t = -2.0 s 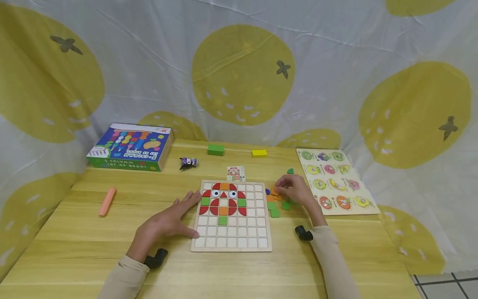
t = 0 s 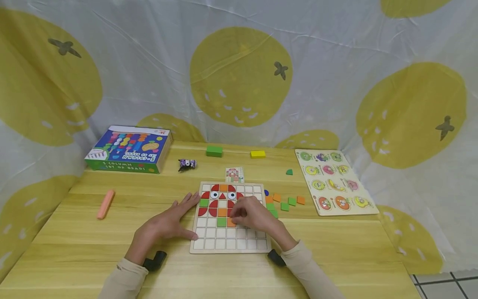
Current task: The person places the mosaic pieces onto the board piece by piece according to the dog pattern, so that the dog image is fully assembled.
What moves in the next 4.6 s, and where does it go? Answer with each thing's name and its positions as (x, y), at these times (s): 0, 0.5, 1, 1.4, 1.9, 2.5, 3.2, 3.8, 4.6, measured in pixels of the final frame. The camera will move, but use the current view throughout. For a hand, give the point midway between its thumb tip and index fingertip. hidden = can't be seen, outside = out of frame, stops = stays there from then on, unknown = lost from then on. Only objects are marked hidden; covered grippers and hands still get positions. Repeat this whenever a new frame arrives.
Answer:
orange square mosaic tile: (276, 198) (276, 197) (276, 197) (276, 197) (277, 196) (276, 197) (257, 204) (240, 222) (241, 222)
right hand: (226, 221) (244, 209) (265, 200) (271, 198) (274, 199) (274, 198) (253, 203) (236, 219) (236, 221)

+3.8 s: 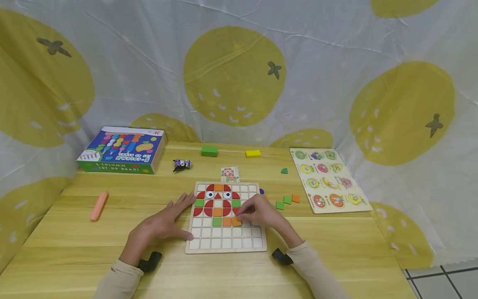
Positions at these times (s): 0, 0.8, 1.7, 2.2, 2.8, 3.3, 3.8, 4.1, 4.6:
teal quarter-circle mosaic tile: (284, 171) (284, 171) (285, 171) (285, 171) (282, 177) (283, 181) (280, 187) (277, 191) (270, 194)
right hand: (232, 219) (231, 220) (266, 181) (279, 172) (276, 179) (277, 183) (274, 189) (271, 192) (264, 195)

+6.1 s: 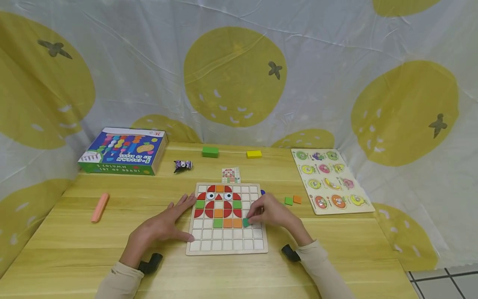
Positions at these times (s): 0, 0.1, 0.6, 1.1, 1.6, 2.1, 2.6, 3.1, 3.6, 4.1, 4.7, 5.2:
dark blue semicircle mosaic tile: (263, 192) (263, 192) (263, 192) (263, 192) (263, 192) (262, 192) (263, 195) (265, 198) (262, 207) (257, 223) stops
right hand: (242, 222) (242, 223) (242, 222) (255, 206) (259, 193) (257, 193) (258, 196) (261, 196) (258, 205) (252, 220) (252, 223) (244, 222)

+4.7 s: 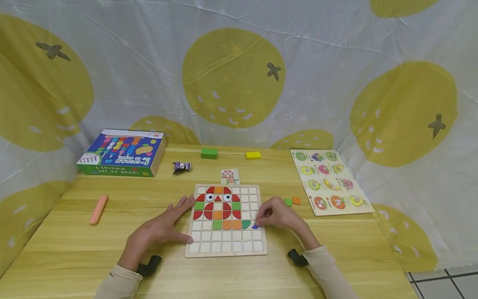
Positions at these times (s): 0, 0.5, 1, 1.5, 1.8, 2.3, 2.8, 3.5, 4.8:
right hand: (251, 225) (244, 223) (240, 226) (240, 225) (239, 224) (240, 225) (239, 228) (240, 227) (270, 208)

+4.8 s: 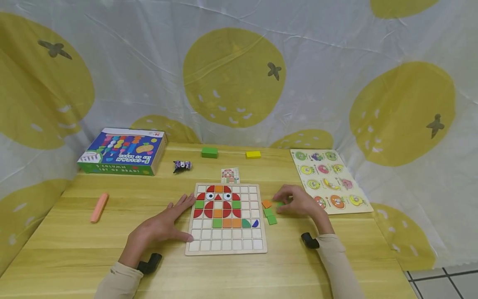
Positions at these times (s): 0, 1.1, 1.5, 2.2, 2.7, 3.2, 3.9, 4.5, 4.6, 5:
green square mosaic tile: (280, 204) (279, 206) (274, 203) (245, 216) (222, 229) (217, 234) stops
right hand: (270, 207) (277, 208) (271, 203) (242, 214) (220, 227) (214, 232) (212, 234) (232, 221) (241, 216) (275, 205)

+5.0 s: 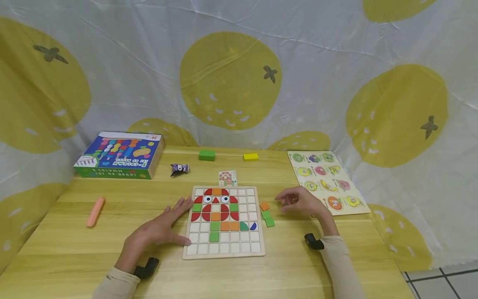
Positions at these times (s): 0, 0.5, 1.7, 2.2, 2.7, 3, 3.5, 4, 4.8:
orange square mosaic tile: (264, 206) (264, 206) (264, 206) (264, 206) (264, 206) (264, 206) (267, 207) (258, 212) (226, 235)
right hand: (273, 207) (282, 206) (281, 209) (281, 209) (263, 205) (261, 207) (265, 209) (254, 212) (223, 232)

